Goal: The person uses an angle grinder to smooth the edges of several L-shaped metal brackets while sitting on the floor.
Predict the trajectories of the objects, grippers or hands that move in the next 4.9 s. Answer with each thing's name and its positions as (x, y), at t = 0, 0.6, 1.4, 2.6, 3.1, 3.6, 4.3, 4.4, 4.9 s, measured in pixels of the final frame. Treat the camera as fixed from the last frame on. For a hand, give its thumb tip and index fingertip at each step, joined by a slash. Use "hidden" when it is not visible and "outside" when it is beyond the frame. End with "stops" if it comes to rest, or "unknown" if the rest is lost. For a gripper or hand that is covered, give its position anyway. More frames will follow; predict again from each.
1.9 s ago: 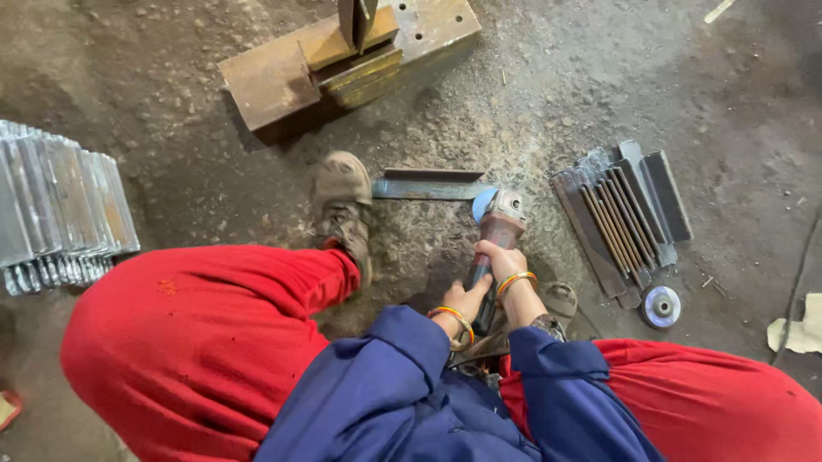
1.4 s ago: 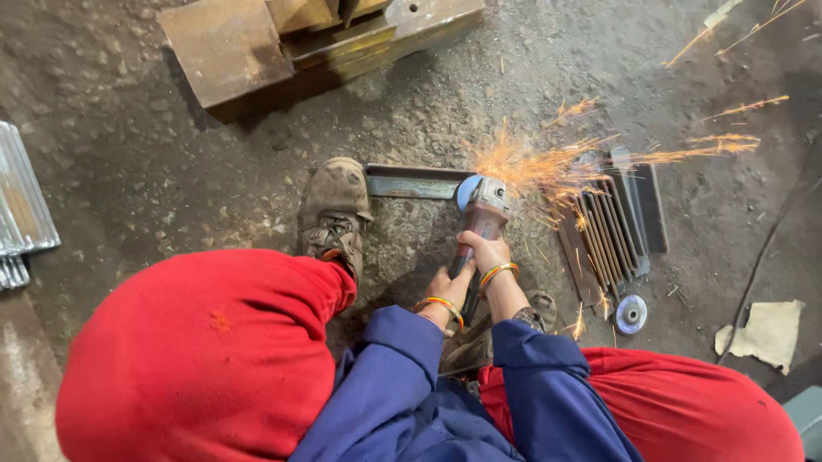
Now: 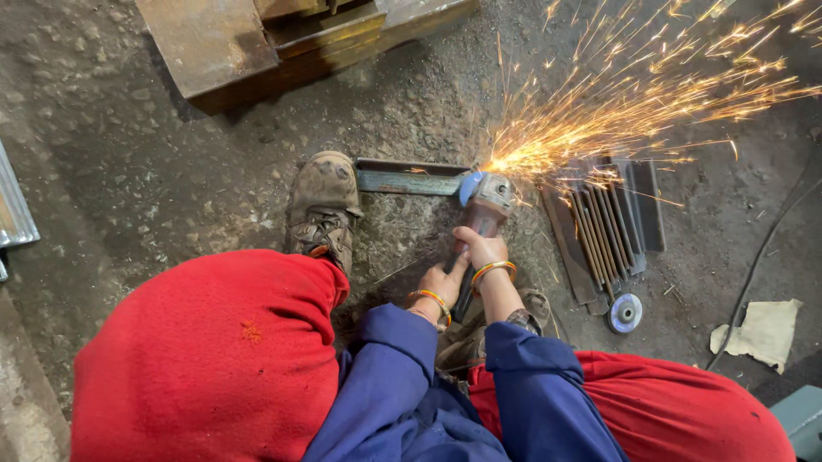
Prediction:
left hand: (469, 253)/(456, 269) (466, 249)/(450, 272) (469, 249)/(455, 271) (461, 252)/(450, 270) (464, 249)/(452, 268) (470, 252)/(449, 267) (463, 258)/(438, 272) (463, 258)/(435, 270) (459, 262)/(431, 271)

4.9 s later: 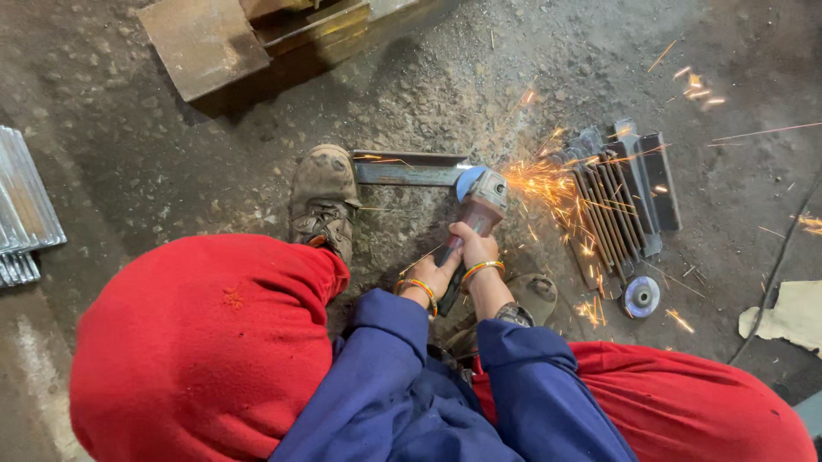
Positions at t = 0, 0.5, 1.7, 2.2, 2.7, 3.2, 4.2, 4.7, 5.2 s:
angle grinder with blue disc: (475, 217) (461, 223) (461, 225) (464, 221) (471, 227) (473, 228) (468, 225) (471, 234) (461, 232)
left hand: (460, 251)/(435, 263) (453, 258)/(428, 271) (452, 259)/(420, 266) (451, 256)/(422, 263) (456, 258)/(427, 266) (458, 258)/(429, 268) (455, 259)/(425, 268) (454, 262)/(424, 269) (447, 265)/(417, 271)
right hand: (454, 225)/(458, 232) (444, 233)/(448, 240) (442, 236)/(447, 239) (442, 232)/(446, 236) (450, 232)/(455, 236) (452, 232)/(457, 238) (446, 234)/(453, 241) (448, 236)/(453, 242) (440, 241)/(445, 243)

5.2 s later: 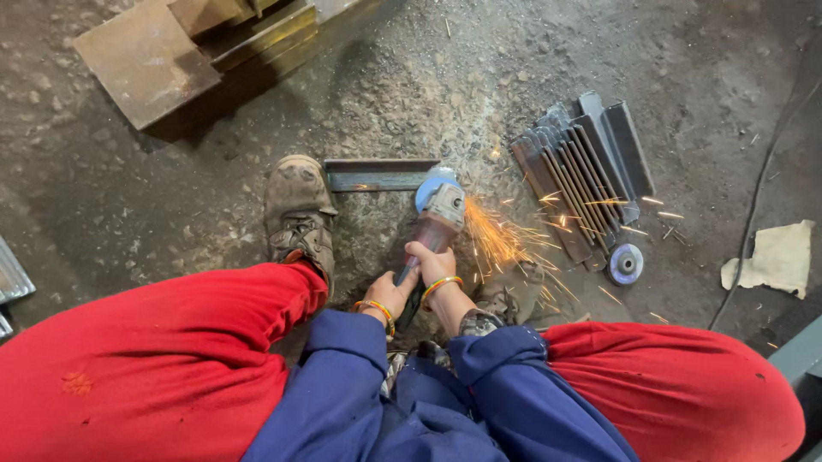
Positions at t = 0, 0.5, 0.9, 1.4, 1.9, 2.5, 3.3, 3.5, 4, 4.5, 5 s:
angle grinder with blue disc: (433, 232) (428, 232) (431, 234) (424, 238) (425, 240) (429, 228) (448, 229) (444, 224) (438, 219) (437, 214) (442, 223)
left hand: (422, 269)/(394, 275) (413, 270)/(384, 269) (417, 272)/(393, 278) (407, 273)/(380, 272) (409, 274)/(384, 274) (414, 267)/(393, 276) (432, 262)/(405, 268) (431, 258)/(406, 263) (429, 251)/(405, 269) stops
right hand: (412, 245)/(418, 246) (407, 245)/(413, 245) (410, 246)/(416, 248) (401, 247)/(408, 243) (403, 246)/(411, 241) (406, 242)/(410, 240) (425, 237)/(433, 242) (426, 231)/(433, 237) (419, 230)/(424, 238) stops

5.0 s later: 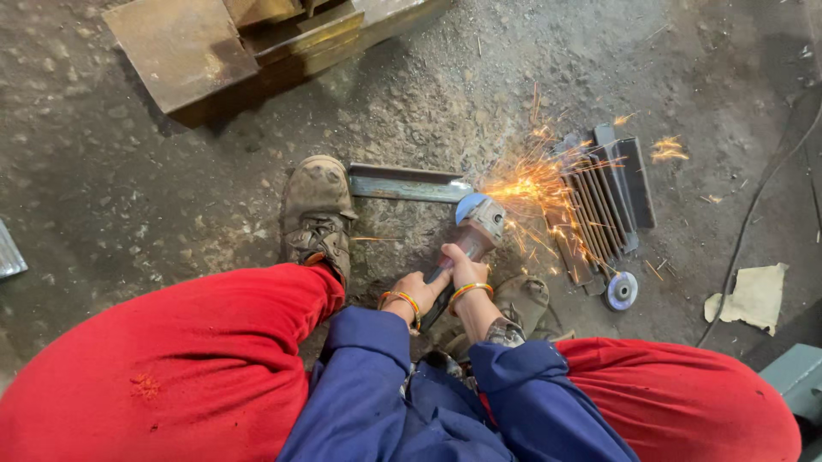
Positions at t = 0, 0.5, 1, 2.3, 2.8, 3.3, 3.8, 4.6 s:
angle grinder with blue disc: (470, 243) (464, 236) (466, 232) (461, 245) (452, 242) (442, 237) (442, 247) (439, 245)
left hand: (452, 270)/(422, 282) (448, 268)/(419, 279) (450, 268)/(418, 274) (439, 276)/(412, 281) (432, 271)/(404, 280) (426, 270)/(398, 279) (418, 275)/(392, 278) (417, 277)/(391, 285)
right hand: (447, 245)/(450, 255) (442, 243)/(449, 251) (443, 241)/(448, 248) (435, 248)/(441, 254) (429, 247)/(434, 251) (421, 246)/(432, 248) (416, 251)/(424, 253) (414, 251)/(422, 251)

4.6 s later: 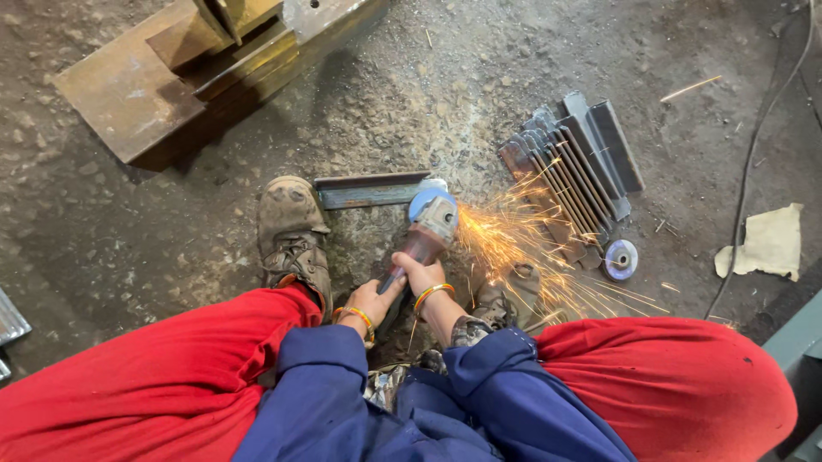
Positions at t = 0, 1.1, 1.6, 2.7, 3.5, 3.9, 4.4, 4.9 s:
angle grinder with blue disc: (423, 245) (438, 226) (436, 219) (429, 220) (435, 226) (437, 227) (427, 227) (426, 224)
left hand: (404, 280)/(383, 292) (443, 246)/(410, 267) (444, 236)/(412, 263) (418, 252)/(394, 274) (424, 256)/(397, 275) (422, 257)/(395, 276) (418, 261)/(389, 277) (414, 258)/(383, 276)
right hand: (397, 254)/(407, 254) (411, 234)/(415, 239) (411, 227)/(417, 228) (407, 231)/(414, 238) (413, 232)/(417, 239) (413, 233)/(418, 240) (408, 237)/(412, 242) (405, 237)/(408, 241)

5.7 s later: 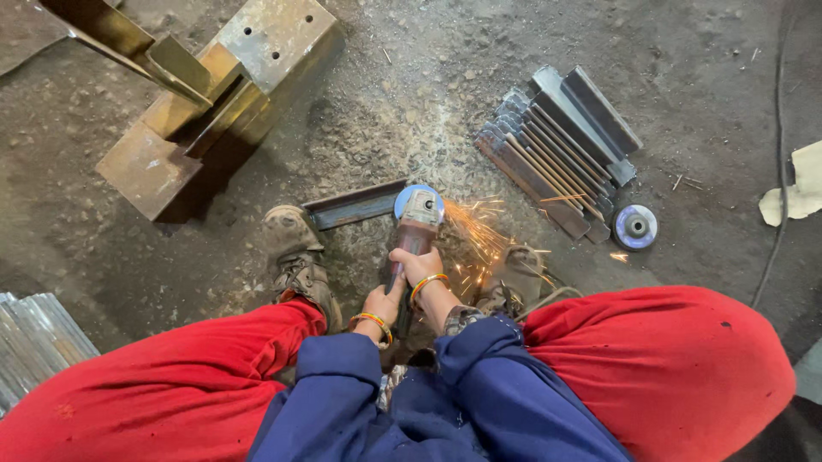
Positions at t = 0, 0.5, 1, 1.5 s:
angle grinder with blue disc: (412, 239) (416, 233) (421, 230) (455, 216)
left hand: (406, 271)/(394, 289) (410, 267)/(400, 288) (416, 260)/(399, 284) (430, 252)/(424, 268)
right hand: (394, 253)/(402, 252) (396, 250)/(403, 252) (402, 245)/(411, 251) (429, 231)/(436, 236)

